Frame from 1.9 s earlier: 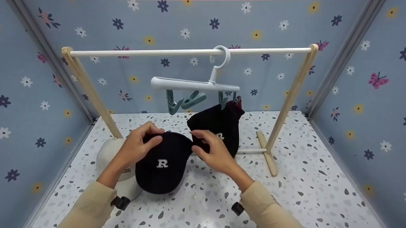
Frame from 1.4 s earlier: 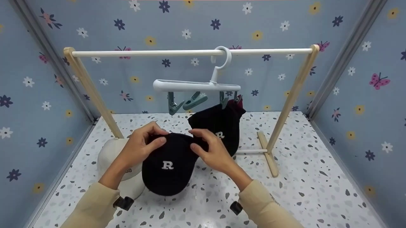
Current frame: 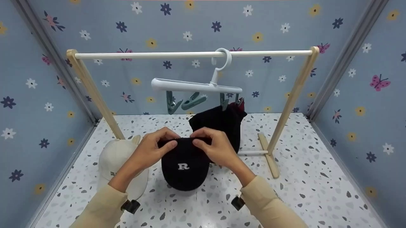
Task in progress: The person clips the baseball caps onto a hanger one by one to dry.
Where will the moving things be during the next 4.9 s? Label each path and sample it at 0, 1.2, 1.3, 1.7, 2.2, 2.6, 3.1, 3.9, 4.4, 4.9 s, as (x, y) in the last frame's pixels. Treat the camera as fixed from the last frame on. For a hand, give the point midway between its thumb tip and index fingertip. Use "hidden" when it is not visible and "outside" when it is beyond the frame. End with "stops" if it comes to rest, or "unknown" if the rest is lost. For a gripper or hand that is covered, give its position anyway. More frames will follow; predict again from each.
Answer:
navy baseball cap with letter R: (185, 163) (183, 157) (183, 156) (184, 151) (180, 151) (176, 150) (177, 149) (183, 144) (184, 142) (187, 142)
left hand: (174, 138) (175, 128) (176, 126) (176, 119) (174, 118) (170, 119) (170, 118) (173, 114) (175, 112) (178, 109)
right hand: (187, 136) (191, 128) (192, 125) (193, 108) (187, 89) (184, 92) (186, 95) (189, 97) stops

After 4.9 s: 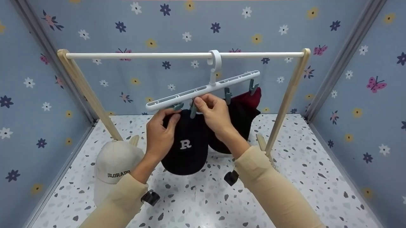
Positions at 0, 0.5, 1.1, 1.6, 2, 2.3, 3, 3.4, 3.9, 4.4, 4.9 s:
navy baseball cap with letter R: (186, 142) (187, 142) (187, 140) (190, 141) (191, 141) (190, 140) (181, 132) (181, 129) (179, 125) stops
white hanger with green clips: (206, 89) (206, 89) (205, 89) (205, 90) (205, 89) (204, 89) (196, 83) stops
left hand: (176, 109) (177, 109) (175, 110) (173, 114) (172, 116) (170, 117) (159, 114) (152, 113) (154, 119) (156, 133) (154, 137)
right hand: (190, 99) (190, 98) (192, 98) (194, 98) (194, 98) (193, 99) (198, 112) (206, 120) (217, 126) (225, 137) (231, 143)

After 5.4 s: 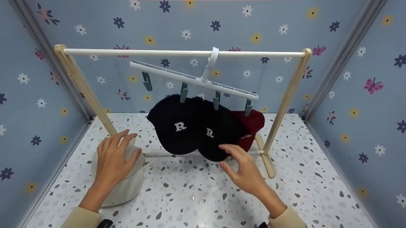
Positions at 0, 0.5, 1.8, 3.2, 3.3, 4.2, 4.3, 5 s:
beige Colorado baseball cap: (117, 174) (117, 174) (117, 174) (118, 176) (119, 176) (126, 173) (128, 170) (141, 169)
left hand: (134, 139) (120, 140) (104, 139) (103, 141) (103, 141) (114, 141) (116, 141) (129, 140)
right hand: (215, 152) (207, 153) (185, 158) (180, 160) (180, 160) (174, 155) (172, 153) (152, 139)

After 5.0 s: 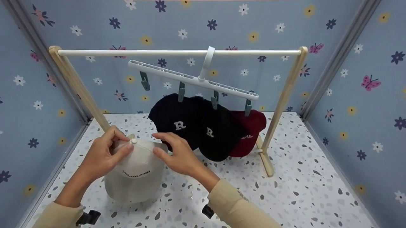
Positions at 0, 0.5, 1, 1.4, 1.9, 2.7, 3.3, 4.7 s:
beige Colorado baseball cap: (134, 170) (143, 166) (151, 162) (153, 160) (148, 154) (145, 144) (140, 136) (132, 132)
left hand: (126, 141) (133, 136) (135, 135) (134, 133) (131, 123) (128, 105) (124, 96) (117, 93)
right hand: (149, 139) (148, 136) (153, 133) (154, 131) (151, 123) (150, 110) (149, 103) (150, 70)

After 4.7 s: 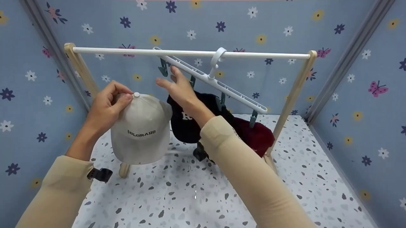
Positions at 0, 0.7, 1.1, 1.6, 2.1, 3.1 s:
beige Colorado baseball cap: (141, 129) (139, 130) (141, 130) (144, 131) (146, 134) (149, 132)
left hand: (127, 91) (124, 93) (126, 92) (131, 93) (137, 96) (139, 93)
right hand: (160, 70) (153, 70) (149, 71) (147, 77) (147, 81) (147, 84)

